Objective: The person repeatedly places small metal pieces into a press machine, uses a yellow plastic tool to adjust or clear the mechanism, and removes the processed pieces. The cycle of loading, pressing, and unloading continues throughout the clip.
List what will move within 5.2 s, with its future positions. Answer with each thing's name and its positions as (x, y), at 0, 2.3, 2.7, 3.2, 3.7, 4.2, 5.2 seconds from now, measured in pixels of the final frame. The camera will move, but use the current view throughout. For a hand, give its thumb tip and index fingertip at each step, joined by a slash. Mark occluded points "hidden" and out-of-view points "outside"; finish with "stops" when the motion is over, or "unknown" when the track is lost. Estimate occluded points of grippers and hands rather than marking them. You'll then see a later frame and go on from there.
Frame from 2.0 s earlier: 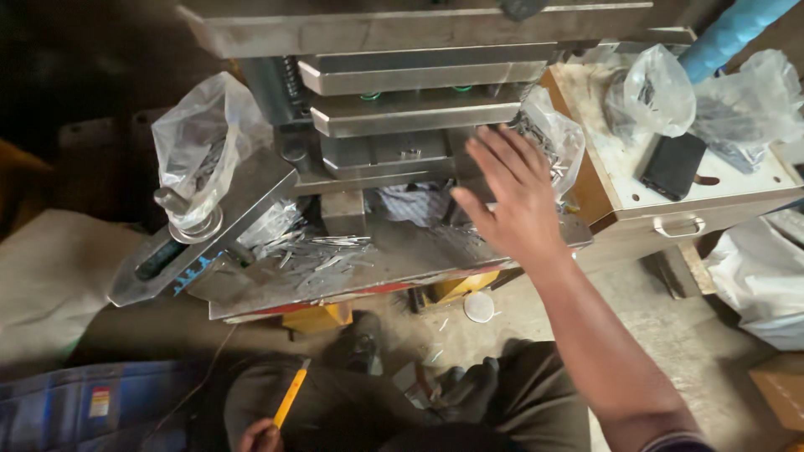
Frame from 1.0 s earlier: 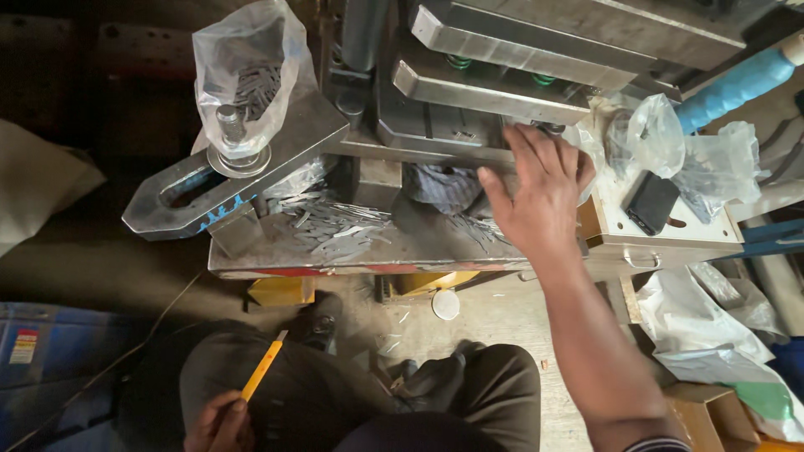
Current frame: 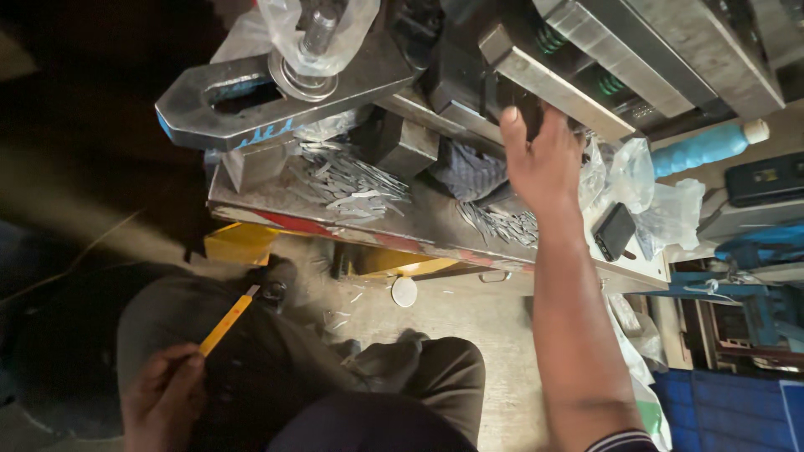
right hand: (508, 116)/(547, 88) (420, 228)/(424, 207) (420, 261)/(438, 246) (434, 247)/(451, 229) (471, 238)/(478, 226) (502, 141)/(541, 98) (512, 111)/(539, 80)

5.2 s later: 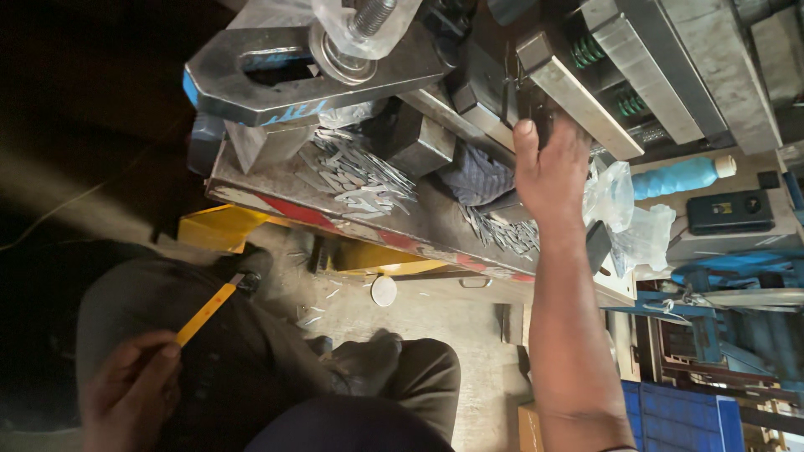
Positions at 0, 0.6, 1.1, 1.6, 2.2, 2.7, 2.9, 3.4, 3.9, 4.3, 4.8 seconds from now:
yellow plastic tool: (206, 314) (204, 313) (204, 315) (206, 315) (205, 316) (205, 314) (204, 313) (291, 253) (486, 97) (483, 93) (487, 122)
left hand: (171, 353)/(175, 342) (169, 353)/(175, 342) (170, 355)/(173, 344) (173, 361)/(173, 345) (170, 357)/(175, 344) (175, 345)/(176, 331) (176, 341)/(177, 326) (244, 298)/(252, 289) (458, 97)/(466, 94) (459, 91)/(466, 87) (452, 140)/(455, 136)
right hand: (524, 125)/(551, 98) (519, 128)/(558, 100) (498, 138)/(556, 106) (504, 151)/(571, 121) (504, 146)/(561, 98) (499, 162)/(561, 116) (506, 164)/(567, 120) (466, 152)/(516, 81) (469, 146)/(497, 83) (473, 149)/(497, 87) (468, 146)/(512, 90)

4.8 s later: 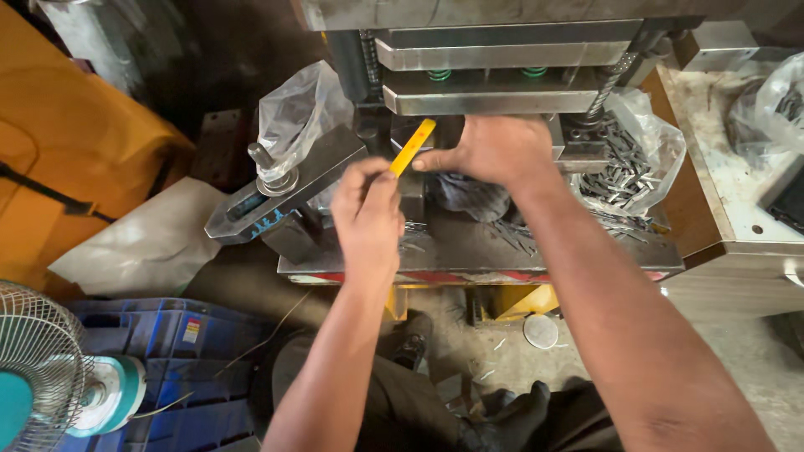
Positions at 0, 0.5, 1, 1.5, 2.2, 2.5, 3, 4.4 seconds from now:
yellow plastic tool: (412, 147) (411, 133) (423, 139) (401, 326) (405, 359) (400, 359) (409, 358) (414, 354)
left hand: (388, 177)/(388, 172) (384, 141)/(385, 138) (408, 169)/(408, 167) (378, 352)/(380, 349) (392, 357)/(397, 357) (388, 355)/(392, 355) (394, 358)/(397, 355) (397, 359)/(401, 356)
right hand: (415, 172)/(458, 100) (415, 169)/(454, 94) (421, 168)/(450, 97) (428, 164)/(427, 120) (342, 136)/(328, 119) (315, 128)/(291, 100) (417, 167)/(433, 89) (409, 168)/(414, 109)

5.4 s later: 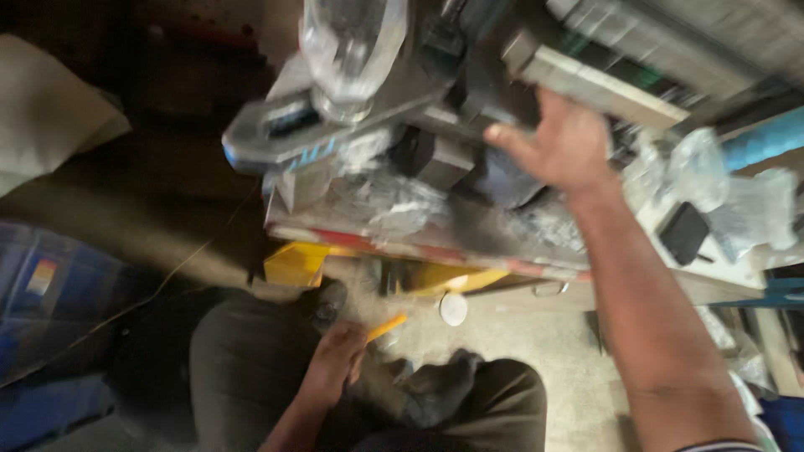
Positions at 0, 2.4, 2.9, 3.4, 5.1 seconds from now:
yellow plastic tool: (384, 328) hidden hidden (395, 343) hidden
right hand: (487, 134)/(528, 65) (464, 230)/(466, 215) (472, 228)/(469, 210) (456, 225)/(465, 215) (418, 240)/(425, 213)

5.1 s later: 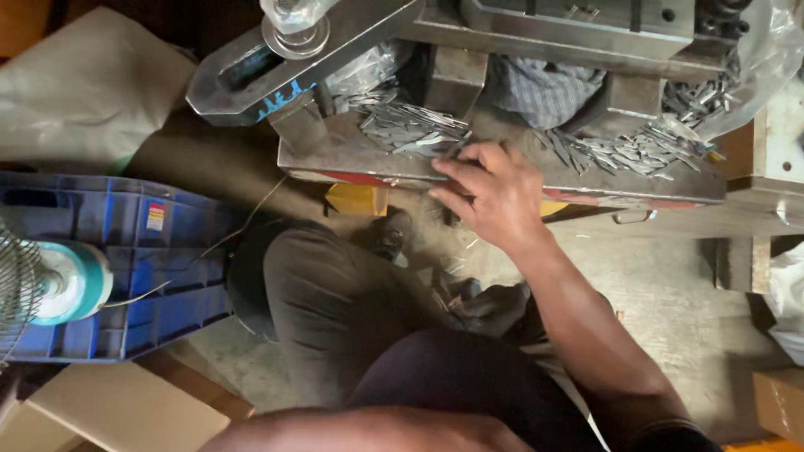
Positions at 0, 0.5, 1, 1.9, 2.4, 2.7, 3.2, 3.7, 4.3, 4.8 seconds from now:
small metal strip: (422, 180) (480, 163) (501, 148) outside hidden hidden hidden hidden hidden hidden
right hand: (438, 192)/(442, 163) (494, 184)/(496, 177) (515, 162)/(521, 152) (580, 64)/(588, 25) (530, 9)/outside (514, 9)/outside outside outside outside outside

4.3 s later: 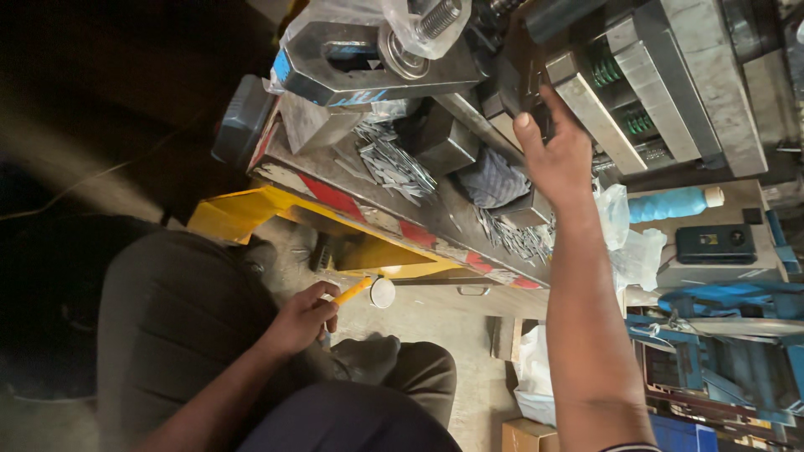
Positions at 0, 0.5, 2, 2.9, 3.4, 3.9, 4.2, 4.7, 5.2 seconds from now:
yellow plastic tool: (352, 291) (352, 292) (347, 296) (331, 298) (332, 302) (333, 306) (334, 308) (346, 309) (342, 310)
right hand: (518, 116)/(544, 87) (519, 126)/(544, 104) (469, 216)/(496, 195) (496, 162)/(530, 155) (547, 196)/(602, 171) (455, 257)/(464, 255) (460, 262)/(475, 254) stops

